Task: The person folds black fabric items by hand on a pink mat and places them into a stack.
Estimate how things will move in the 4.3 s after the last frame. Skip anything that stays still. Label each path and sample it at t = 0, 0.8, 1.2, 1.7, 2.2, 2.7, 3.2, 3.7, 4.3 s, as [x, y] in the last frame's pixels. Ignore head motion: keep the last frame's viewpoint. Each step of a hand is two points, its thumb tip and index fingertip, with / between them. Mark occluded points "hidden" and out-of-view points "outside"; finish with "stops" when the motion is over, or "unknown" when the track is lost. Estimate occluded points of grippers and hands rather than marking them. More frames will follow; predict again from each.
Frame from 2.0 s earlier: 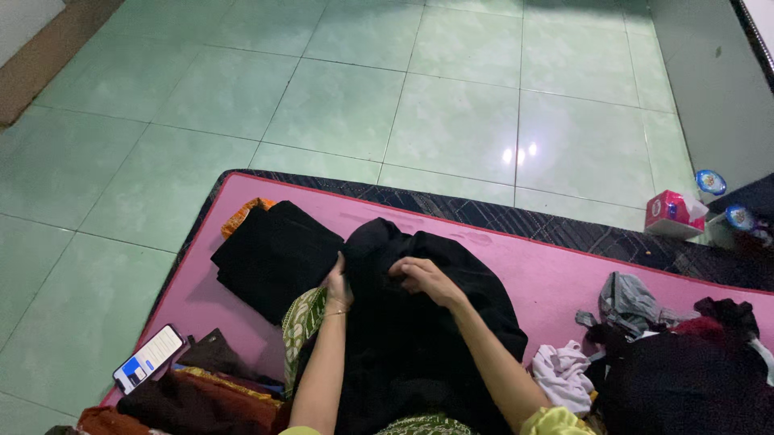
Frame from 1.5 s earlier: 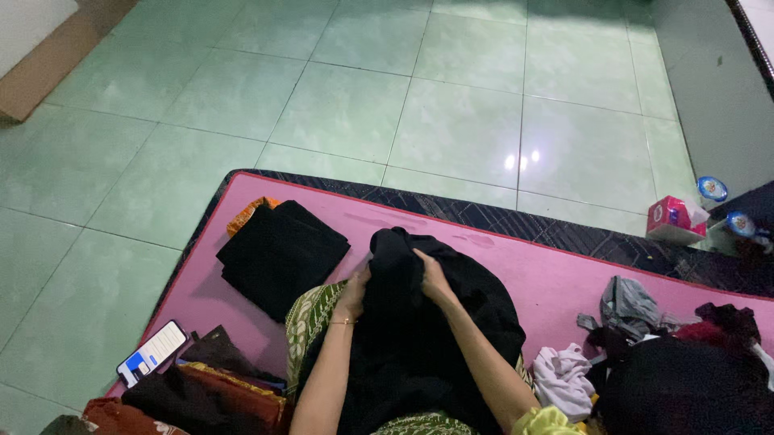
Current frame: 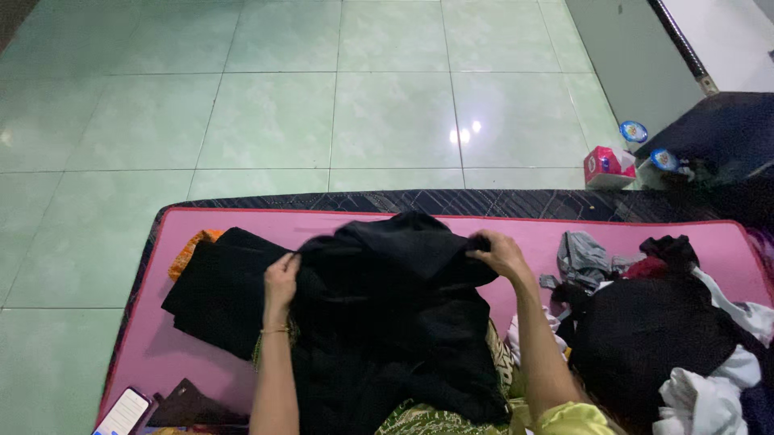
large black garment: [393, 314] [365, 281] [365, 280] [375, 276] [353, 238] [356, 231] [348, 225] [353, 232] [362, 242]
left hand: [300, 257]/[301, 254] [307, 280]/[280, 265] [298, 300]/[262, 299] [290, 275]/[280, 276] [281, 225]/[258, 210] [349, 327]/[340, 293] [316, 318]/[310, 286] [280, 318]/[271, 297] [266, 315]/[268, 301]
right hand: [469, 253]/[472, 234] [412, 241]/[420, 220] [433, 255]/[439, 246] [456, 231]/[458, 226] [427, 195]/[439, 176] [403, 284]/[408, 265] [415, 288]/[414, 273] [450, 267]/[452, 262] [477, 278]/[476, 272]

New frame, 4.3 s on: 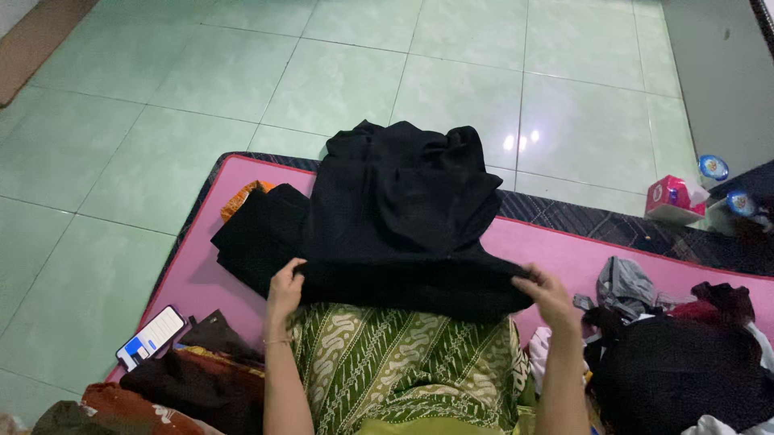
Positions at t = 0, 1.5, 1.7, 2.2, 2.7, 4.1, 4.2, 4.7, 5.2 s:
large black garment: [405, 224] [405, 219] [407, 212] [409, 229] [408, 232] [414, 241] [416, 240] [415, 241] [417, 235]
left hand: [301, 274]/[305, 262] [340, 294]/[321, 270] [305, 267]/[306, 251] [313, 291]/[332, 262] [353, 276]/[347, 274] [367, 283]/[373, 279] [360, 285]/[366, 277] [387, 310]/[393, 310] outside
right hand: [514, 283]/[514, 277] [472, 245]/[471, 235] [507, 244]/[501, 231] [489, 299]/[494, 281] [474, 271]/[473, 253] [442, 277]/[441, 258] [426, 271]/[427, 252] [420, 267]/[423, 260] [423, 267]/[426, 260]

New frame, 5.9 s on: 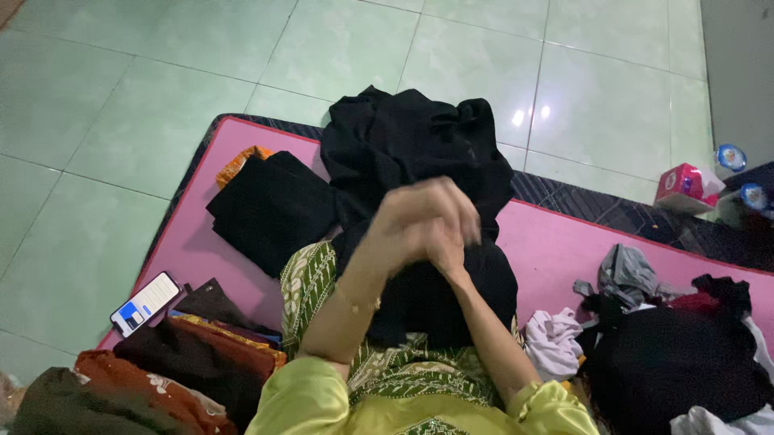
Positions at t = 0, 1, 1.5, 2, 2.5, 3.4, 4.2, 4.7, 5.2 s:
large black garment: [421, 181] [417, 200] [420, 202] [418, 205] [426, 205] [417, 202] [424, 185] [417, 184] [411, 183]
left hand: [448, 234]/[449, 233] [435, 217]/[429, 217] [434, 215]/[429, 216] [447, 212]/[442, 216] [433, 154]/[428, 157] [385, 266]/[397, 244] [342, 219]/[352, 210] [339, 220]/[324, 193] [365, 263]/[381, 246]
right hand: [426, 233]/[429, 228] [436, 225]/[440, 223] [433, 232]/[435, 226] [434, 250]/[438, 248] [429, 270]/[432, 269] [443, 301]/[444, 266] [529, 248]/[524, 236] [455, 255]/[455, 237] [411, 250]/[416, 214]

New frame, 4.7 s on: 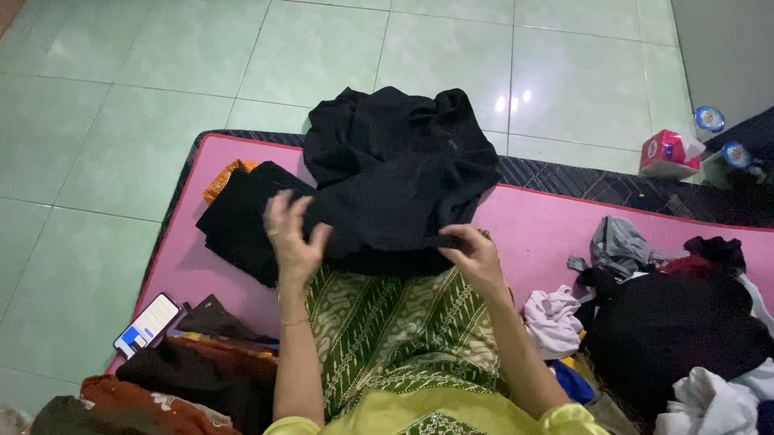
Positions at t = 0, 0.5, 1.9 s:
large black garment: [399, 184] [395, 184] [425, 211]
left hand: [326, 227]/[308, 201] [356, 267]/[370, 249] [243, 213]/[251, 200]
right hand: [444, 250]/[442, 233] [401, 250]/[403, 214] [500, 211]/[500, 197]

